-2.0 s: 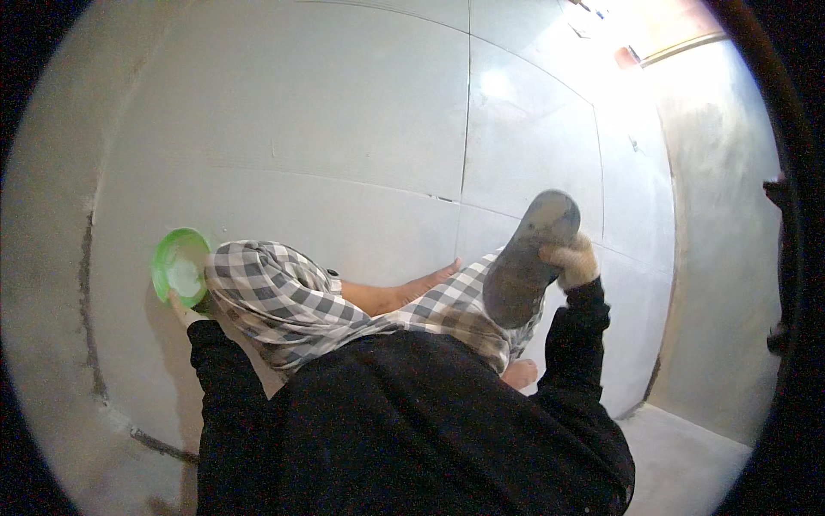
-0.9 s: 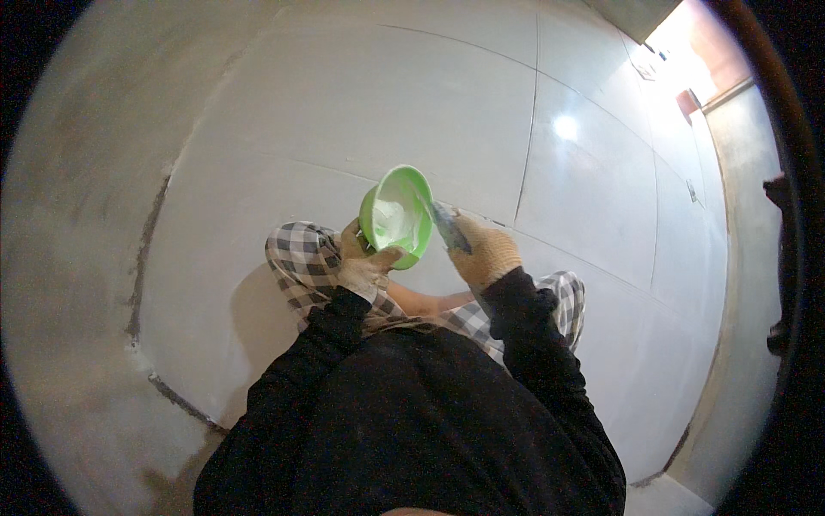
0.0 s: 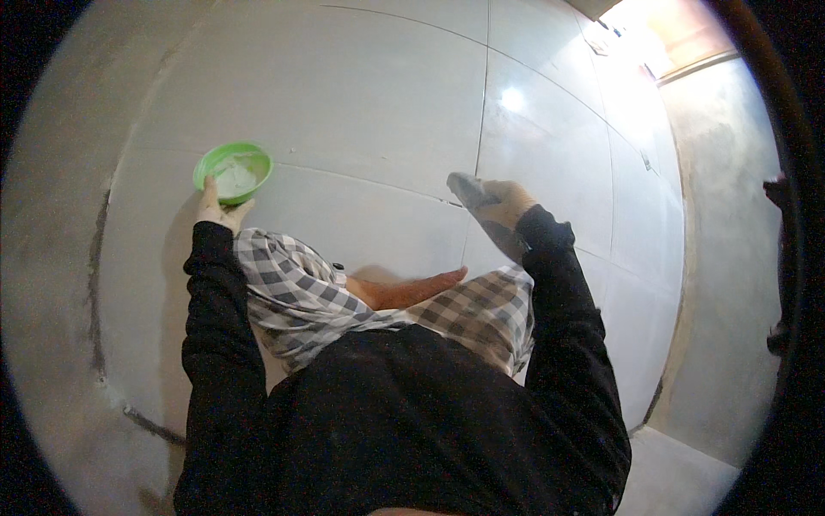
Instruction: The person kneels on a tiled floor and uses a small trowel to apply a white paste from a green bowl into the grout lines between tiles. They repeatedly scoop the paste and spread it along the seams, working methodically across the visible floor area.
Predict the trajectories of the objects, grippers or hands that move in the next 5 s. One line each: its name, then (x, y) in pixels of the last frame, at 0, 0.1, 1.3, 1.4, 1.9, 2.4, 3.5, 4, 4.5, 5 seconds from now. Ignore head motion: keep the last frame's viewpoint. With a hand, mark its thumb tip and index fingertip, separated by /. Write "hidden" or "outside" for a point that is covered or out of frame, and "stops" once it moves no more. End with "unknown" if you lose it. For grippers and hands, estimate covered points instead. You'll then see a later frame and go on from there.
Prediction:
green plastic bowl: (235, 173) (228, 180) (223, 201) (223, 201) (223, 201) (223, 201) (223, 201) (223, 201) (221, 188) (281, 168)
gray and blue flip-flop: (487, 213) (475, 205) (480, 204) (474, 199) (492, 183) (526, 218) (507, 196) (527, 276) (493, 293) (449, 258)
left hand: (222, 179)/(225, 180) (216, 183)/(218, 186) (240, 306)/(218, 310) (239, 307)/(217, 311) unknown
right hand: (478, 212)/(472, 196) (477, 212)/(467, 198) (491, 203)/(473, 204) (487, 202)/(466, 197) (450, 198)/(451, 199) (510, 224)/(491, 222) (457, 215)/(455, 213) (544, 256)/(534, 240) (503, 289)/(497, 265) (444, 257)/(446, 214)

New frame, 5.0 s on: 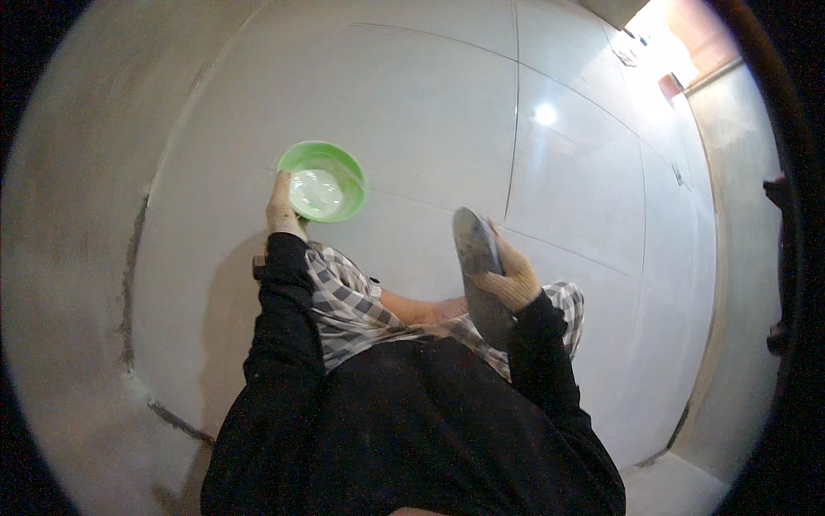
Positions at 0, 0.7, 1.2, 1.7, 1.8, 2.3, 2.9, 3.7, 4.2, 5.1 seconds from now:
green plastic bowl: (322, 182) (266, 177) (266, 210) (278, 201) (279, 198) (287, 194) (336, 194) (294, 183) stops
gray and blue flip-flop: (482, 275) (477, 255) (371, 148) (529, 184) (551, 194) (497, 234) (379, 213) (482, 221) (514, 209) (491, 200)
left hand: (282, 173)/(294, 174) (228, 201)/(239, 182) (237, 250)/(253, 223) (243, 237)/(261, 223) (243, 232)/(262, 217) (256, 217)/(271, 206) (335, 214)/(313, 193) (274, 205)/(281, 200) stops
right hand: (477, 274)/(480, 232) (487, 273)/(467, 239) (337, 174)/(322, 166) (483, 206)/(491, 206) (504, 213)/(511, 210) (498, 238)/(477, 216) (413, 223)/(377, 211) (497, 236)/(487, 215) (471, 220)/(470, 218) (450, 218)/(445, 215)

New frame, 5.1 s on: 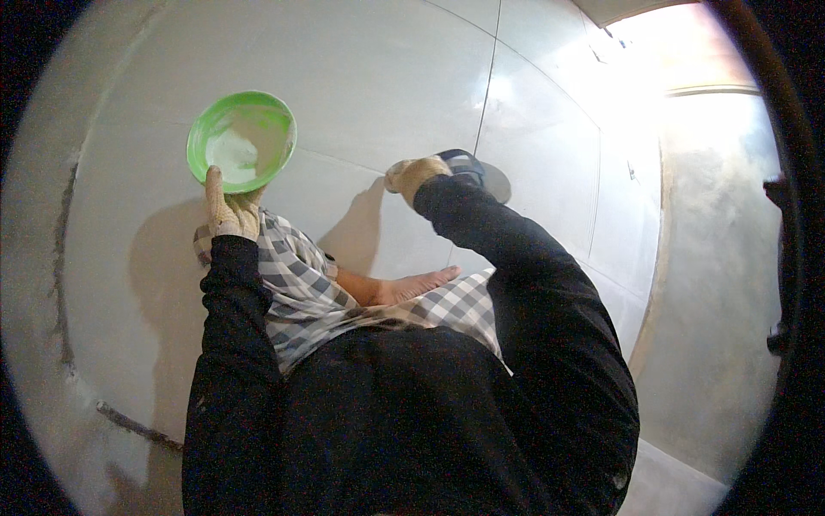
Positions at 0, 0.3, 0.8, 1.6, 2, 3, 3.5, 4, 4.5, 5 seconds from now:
green plastic bowl: (242, 142) (247, 143) (317, 155) (292, 141) (297, 140) (212, 136) (154, 237) (172, 233) stops
gray and blue flip-flop: (455, 172) (510, 212) (367, 170) (427, 236) (412, 227) (478, 240) (507, 312) (507, 316) (509, 226) (375, 126)
left hand: (211, 169)/(219, 160) (219, 165)/(227, 156) (276, 154)/(279, 152) (250, 148)/(260, 148) (262, 147)/(269, 147) (190, 171)/(199, 160) (157, 259)/(166, 245) (190, 265)/(203, 269) (250, 251)/(214, 248) (250, 238)/(217, 231)
right hand: (409, 186)/(403, 183) (458, 227)/(461, 221) (377, 187)/(357, 152) (434, 218)/(417, 197) (423, 212)/(404, 192) (488, 259)/(469, 228) (524, 299)/(519, 279) (522, 310)/(520, 288) (492, 228)/(514, 198) (376, 152)/(381, 122)

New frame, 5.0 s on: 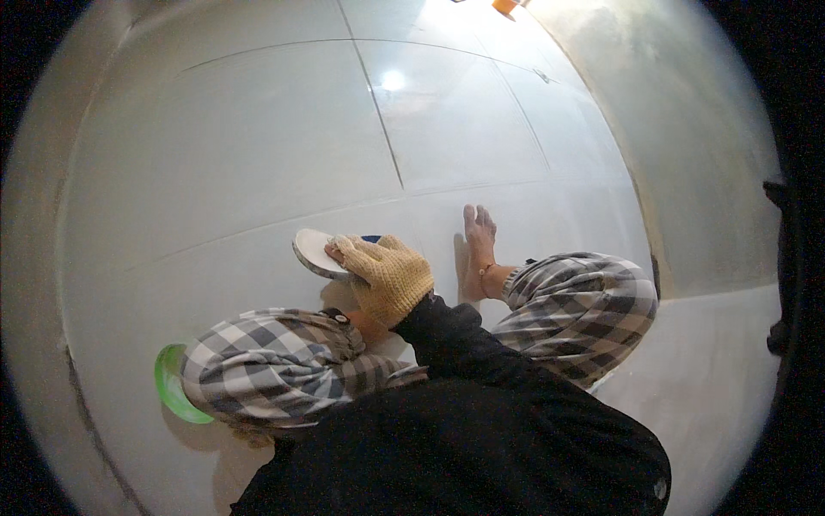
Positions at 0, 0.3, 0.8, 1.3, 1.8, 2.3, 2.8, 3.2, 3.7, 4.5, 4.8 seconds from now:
green plastic bowl: (178, 384) (178, 384) (178, 384) (191, 507) outside (103, 352) (188, 262) (225, 226) (236, 216) (184, 249) (193, 237)
gray and blue flip-flop: (333, 255) (287, 203) (273, 48) (398, 208) (396, 195) (379, 216) (290, 168) (227, 207) (217, 242) (210, 226) (125, 244)
left hand: (267, 395)/(233, 407) (269, 392)/(236, 404) (247, 467)/(218, 475) outside outside (90, 391)/(89, 378) (134, 324)/(149, 319) (119, 315)/(118, 311) (105, 282)/(119, 276) (86, 299)/(79, 291) (84, 274)/(84, 273)
right hand: (350, 284)/(338, 249) (310, 216)/(287, 188) (303, 30)/(249, 49) (429, 210)/(409, 203) (403, 200)/(391, 194) (396, 218)/(368, 204) (297, 181)/(265, 162) (206, 192)/(216, 180) (198, 234)/(201, 208) (218, 235)/(201, 211) (133, 238)/(112, 244)

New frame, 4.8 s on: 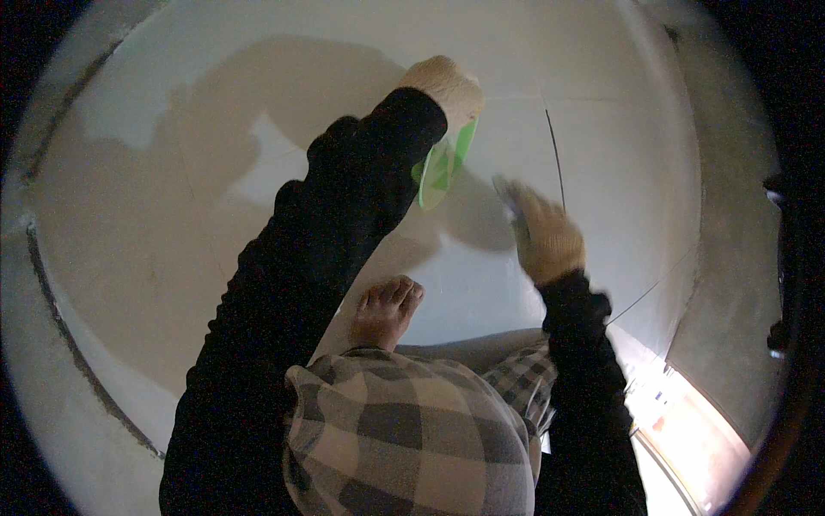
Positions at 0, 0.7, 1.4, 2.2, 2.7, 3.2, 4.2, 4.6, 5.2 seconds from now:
green plastic bowl: (445, 157) (429, 137) (453, 131) (416, 188) (423, 186) (430, 187) (468, 190) (459, 184) (475, 186)
gray and blue flip-flop: (513, 210) (451, 154) (498, 248) (567, 136) (583, 129) (589, 197) (568, 229) (591, 253) (558, 303)
left hand: (459, 107)/(453, 97) (426, 90)/(421, 82) (420, 97)/(427, 83) (360, 170)/(366, 152) (373, 174)/(375, 153) (382, 172)/(381, 144) (463, 148)/(464, 139) (425, 138)/(432, 142) (454, 155)/(455, 148)
right hand: (520, 221)/(513, 186) (473, 157)/(435, 152) (477, 224)/(456, 187) (561, 133)/(565, 118) (607, 137)/(572, 117) (615, 202)/(584, 188) (540, 211)/(530, 167) (586, 239)/(581, 208) (550, 291)/(557, 248)

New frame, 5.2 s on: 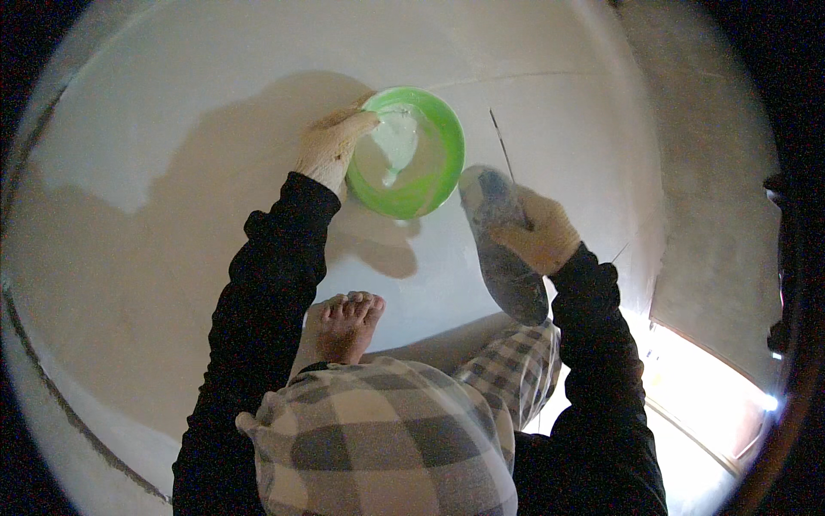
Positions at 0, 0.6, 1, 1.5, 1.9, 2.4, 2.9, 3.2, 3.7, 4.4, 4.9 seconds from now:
green plastic bowl: (404, 152) (419, 170) (412, 152) (382, 141) (389, 147) (390, 155) (378, 138) (375, 144) (373, 145) (373, 144) (363, 133)
gray and blue flip-flop: (504, 244) (422, 135) (513, 210) (536, 186) (515, 168) (433, 149) (509, 201) (554, 209) (520, 180) (445, 185) (539, 199)
left hand: (373, 120)/(376, 117) (396, 152)/(403, 134) (374, 141)/(379, 131) (324, 144)/(330, 132) (329, 145)/(337, 128) (361, 128)/(354, 112) (338, 134)/(334, 114) (317, 144)/(314, 123) (317, 160)/(312, 127) (323, 144)/(320, 128) (267, 144)/(294, 131)
right hand: (491, 232)/(492, 192) (439, 166)/(427, 149) (495, 200)/(476, 174) (521, 147)/(524, 136) (531, 186)/(503, 163) (422, 145)/(421, 128) (500, 193)/(475, 169) (534, 182)/(530, 166) (532, 191)/(510, 173) (421, 172)/(398, 155) (531, 173)/(532, 157)

